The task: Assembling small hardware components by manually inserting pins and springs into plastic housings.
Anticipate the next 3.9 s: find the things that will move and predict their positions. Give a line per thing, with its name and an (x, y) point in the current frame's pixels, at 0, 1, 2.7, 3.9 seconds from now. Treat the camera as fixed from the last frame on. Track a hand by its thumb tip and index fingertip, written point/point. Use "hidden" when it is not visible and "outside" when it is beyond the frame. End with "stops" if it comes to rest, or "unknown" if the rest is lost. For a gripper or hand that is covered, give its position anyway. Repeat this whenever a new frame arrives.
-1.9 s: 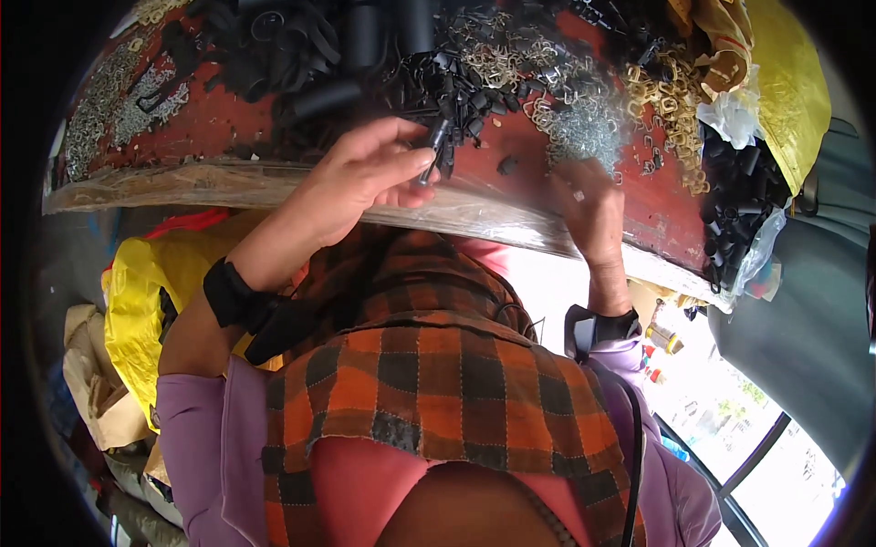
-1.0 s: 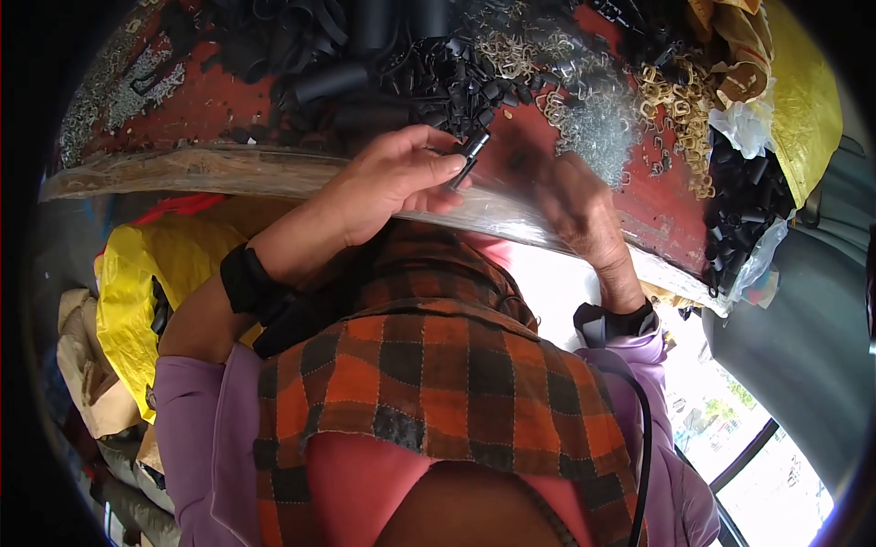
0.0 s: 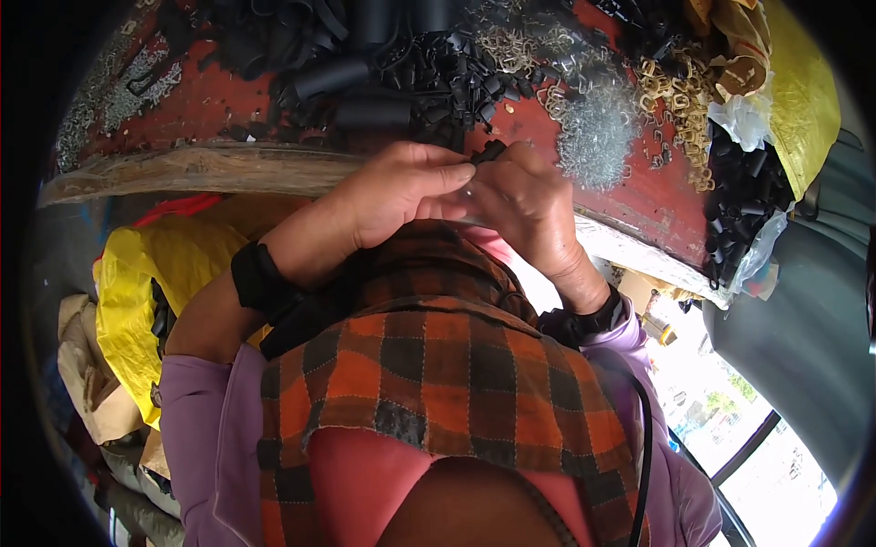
black plastic inner housing: (485, 157) (480, 167) (474, 146) (469, 129)
silver metal clip: hidden hidden (519, 101) (485, 161)
left hand: (467, 167)/(479, 168) (462, 164)/(475, 169) (445, 146)/(469, 146) (435, 136)/(469, 127)
right hand: (479, 190)/(479, 176) (477, 231)/(468, 181) (537, 99)/(526, 100) (501, 154)/(494, 153)

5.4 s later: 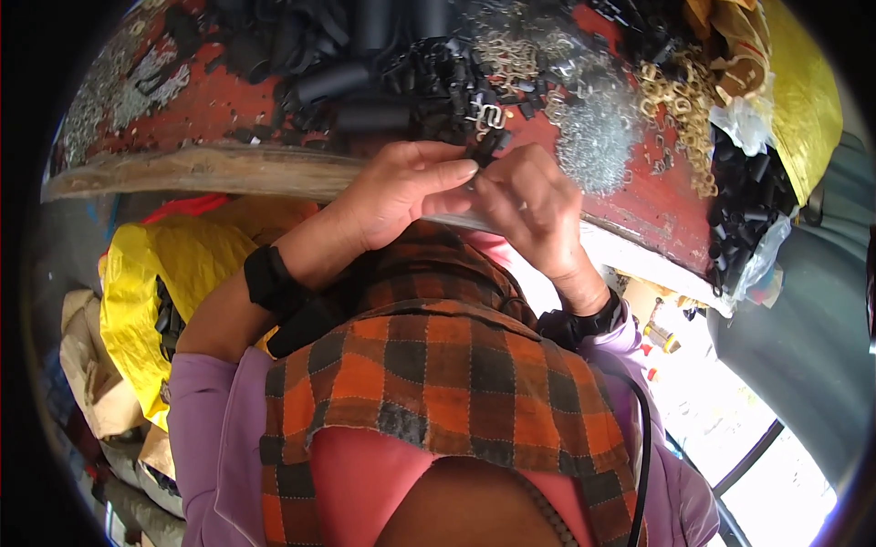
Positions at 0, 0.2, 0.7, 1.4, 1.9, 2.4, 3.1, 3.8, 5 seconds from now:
black plastic inner housing: (489, 150) (486, 143) (481, 148) (463, 139) (486, 156) (478, 202) (480, 218) (502, 189) (496, 180)
brass square ring: hidden hidden hidden hidden (522, 172) (497, 200) (497, 215) (493, 195) (489, 186)
left hand: (458, 162)/(476, 153) (467, 154)/(482, 150) (465, 153)/(476, 147) (434, 144)/(461, 136) (463, 151)/(480, 153) (484, 180)/(477, 194) (491, 192)/(481, 206) (492, 182)/(492, 193) (484, 174)/(491, 179)
right hand: (482, 184)/(492, 176) (492, 174)/(504, 162) (652, 97)/(657, 90) (480, 180)/(492, 164) (517, 197)/(523, 166) (506, 213)/(498, 182) (502, 227)/(508, 199) (616, 158)/(626, 153) (660, 143)/(669, 145)

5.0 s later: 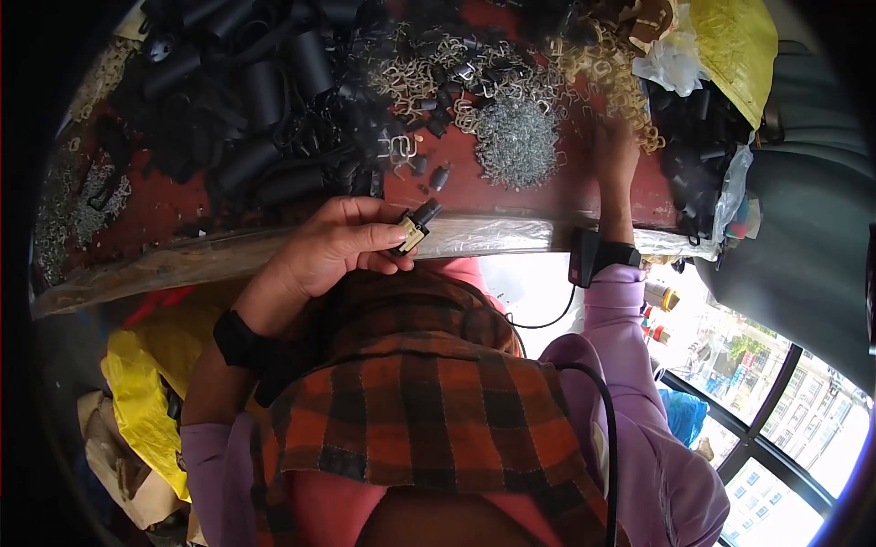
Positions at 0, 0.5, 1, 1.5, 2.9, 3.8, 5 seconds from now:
black plastic inner housing: (415, 227) (414, 219) (408, 222) (407, 222) (304, 226) (343, 268) (321, 314)
brass square ring: (409, 235) (407, 233) (407, 233) hidden (296, 238) (334, 267) hidden
black plastic cylindrical sleeve: hidden hidden hidden hidden (437, 141) (420, 247) (351, 314)
left hand: (399, 228)/(413, 226) (394, 227)/(407, 227) (399, 229)/(407, 223) (394, 228)/(406, 232) (283, 243)/(300, 229) (334, 275)/(351, 259) (317, 252)/(387, 261)
right hand: (598, 126)/(608, 126) (558, 156)/(552, 143) (427, 239)/(423, 221) (409, 233)/(406, 217) (469, 119)/(417, 108) (399, 284)/(387, 222) (358, 324)/(341, 289)

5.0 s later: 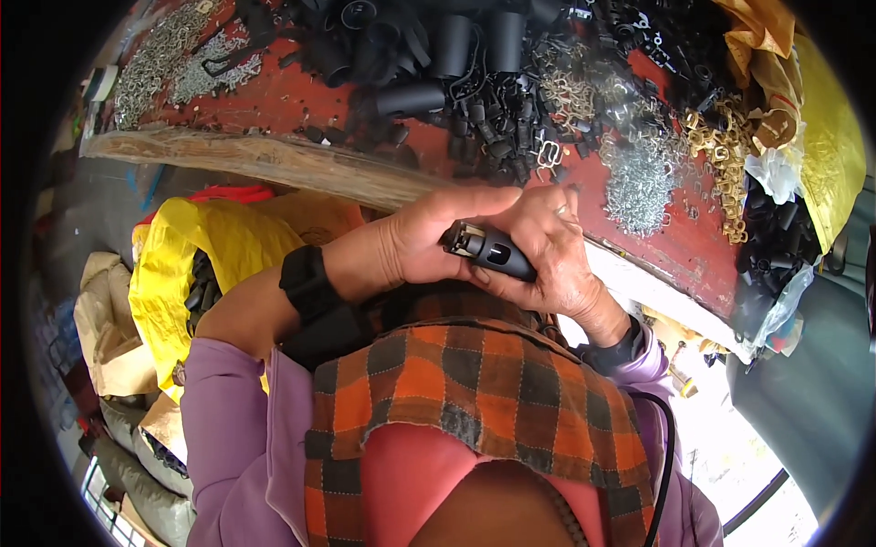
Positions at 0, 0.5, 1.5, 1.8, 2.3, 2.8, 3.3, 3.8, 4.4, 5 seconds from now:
black plastic cylindrical sleeve: (495, 252) (479, 259) (371, 266) (307, 281) (314, 261) (374, 236) (547, 225) (556, 221) (489, 208) hidden
left hand: (502, 183)/(548, 220) (526, 204)/(548, 222) (378, 189)/(412, 205) (294, 228)/(329, 243) (298, 205)/(323, 239) (389, 158)/(403, 210) (575, 207)/(560, 187) (566, 262)/(583, 175) (511, 248)/(526, 188) (187, 315)/(180, 308)
right hand: (487, 267)/(495, 226) (463, 268)/(473, 232) (461, 283)/(471, 230) (461, 306)/(471, 266) (473, 293)/(479, 269) (462, 295)/(481, 252) (523, 252)/(556, 197) (548, 254)/(585, 202) (551, 254)/(583, 209) (605, 167)/(609, 153)

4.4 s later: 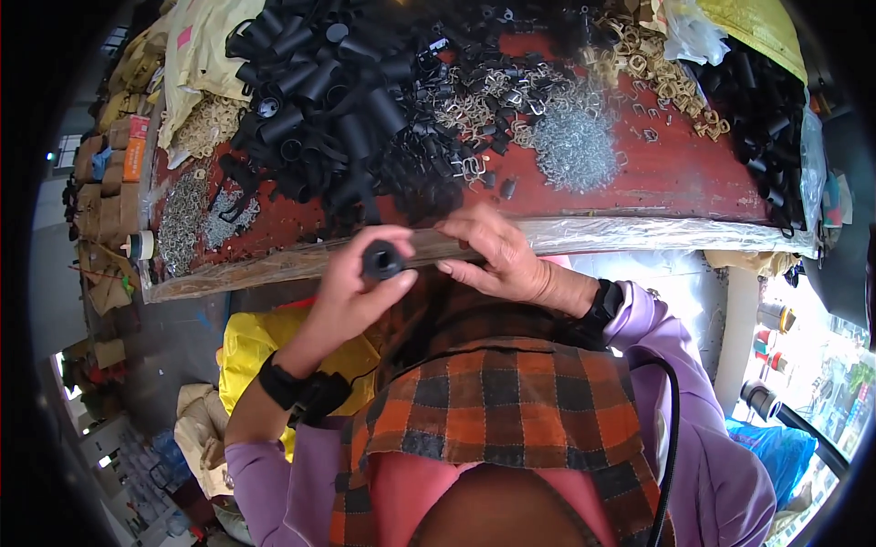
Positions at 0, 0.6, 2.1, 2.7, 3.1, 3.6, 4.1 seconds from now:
black plastic inner housing: hidden hidden (401, 94) (365, 195) (368, 223) (428, 230) (433, 228)
left hand: (406, 277)/(406, 236) (269, 399)/(263, 396) (400, 108)/(405, 88) (375, 187)/(357, 189) (360, 206)/(376, 206) (416, 230)/(432, 218) (417, 229)/(433, 218)
right hand: (447, 268)/(441, 229) (488, 181)/(483, 169) (522, 201)/(521, 193) (521, 174)/(524, 170) (525, 171)/(529, 169) (554, 210)/(557, 204) (542, 200)/(545, 197)

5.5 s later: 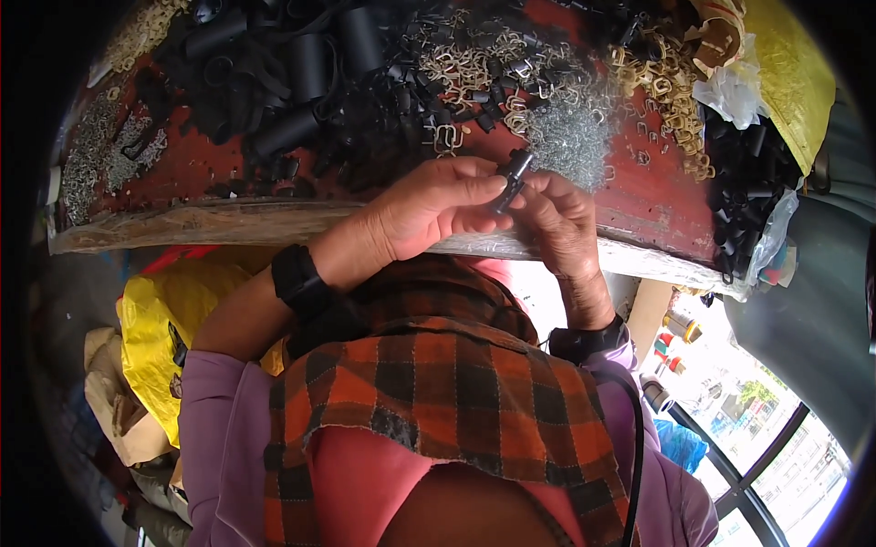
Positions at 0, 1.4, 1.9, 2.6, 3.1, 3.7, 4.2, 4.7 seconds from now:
black plastic inner housing: (511, 181) (519, 173) (512, 174) (508, 170) (513, 184) (504, 201) (486, 205) (392, 220)
left hand: (491, 178)/(513, 179) (509, 175)/(519, 182) (496, 168)/(517, 170) (491, 166)/(509, 176) (492, 186)/(505, 189) (492, 211)/(500, 207) (463, 206)/(480, 201) (364, 221)/(391, 214)
right hand: (529, 194)/(518, 192) (522, 192)/(524, 189) (535, 184)/(537, 185) (536, 183)/(544, 183) (517, 209)/(524, 207) (505, 231)/(505, 221) (493, 221)/(495, 216) (444, 162)/(443, 146)

